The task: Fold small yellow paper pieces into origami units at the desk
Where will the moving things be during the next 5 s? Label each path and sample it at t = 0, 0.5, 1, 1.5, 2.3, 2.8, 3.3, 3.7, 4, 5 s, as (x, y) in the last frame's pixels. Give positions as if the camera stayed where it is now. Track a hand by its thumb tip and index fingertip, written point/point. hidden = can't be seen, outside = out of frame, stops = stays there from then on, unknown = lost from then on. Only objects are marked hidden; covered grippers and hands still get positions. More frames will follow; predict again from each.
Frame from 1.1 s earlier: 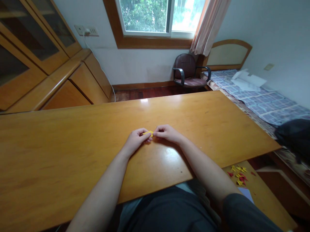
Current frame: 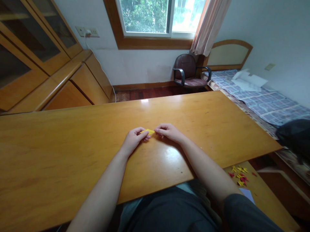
right hand: (155, 131)/(155, 134) (151, 136)/(153, 138) stops

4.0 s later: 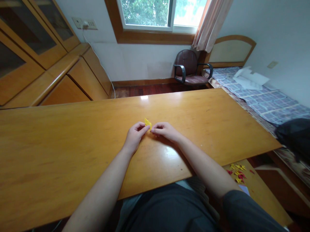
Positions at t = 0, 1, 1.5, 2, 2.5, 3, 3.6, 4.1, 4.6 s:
folded yellow paper piece: (148, 124) (148, 127) (148, 128) (148, 127) (150, 127) (152, 126) (153, 126) stops
left hand: (150, 127)/(146, 130) (149, 126)/(145, 132) (145, 125)/(145, 127) (140, 122)/(144, 125) (144, 126)/(145, 122) (147, 128)/(146, 127) (150, 129)/(148, 128) stops

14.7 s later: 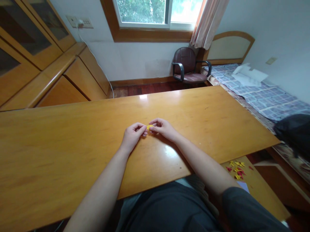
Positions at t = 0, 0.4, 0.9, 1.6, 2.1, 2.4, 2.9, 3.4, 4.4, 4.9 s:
left hand: (146, 127)/(145, 129) (148, 127)/(147, 129) (145, 123)/(144, 125) (144, 124)/(139, 119) (147, 129)/(145, 120) (147, 128)/(142, 118) (147, 128)/(143, 121) (146, 126)/(146, 123) (148, 128)/(147, 127) (148, 127)/(144, 123)
right hand: (149, 129)/(150, 125) (149, 129)/(150, 126) (152, 125)/(152, 123) (151, 131)/(146, 132) (151, 131)/(148, 132) (152, 130)/(149, 131) (151, 131)/(147, 130) (154, 128)/(150, 128) stops

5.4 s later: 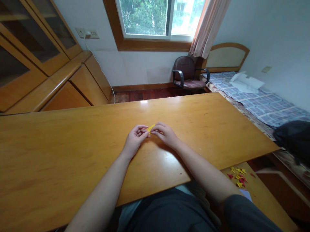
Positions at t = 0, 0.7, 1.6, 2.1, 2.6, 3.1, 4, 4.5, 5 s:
left hand: (149, 133)/(146, 129) (149, 133)/(147, 129) (152, 134)/(148, 130) (152, 134)/(147, 131) (153, 134)/(149, 132) (151, 133)/(152, 135) stops
right hand: (152, 132)/(151, 134) (152, 132)/(151, 133) (152, 131)/(153, 129) (152, 130)/(154, 128) stops

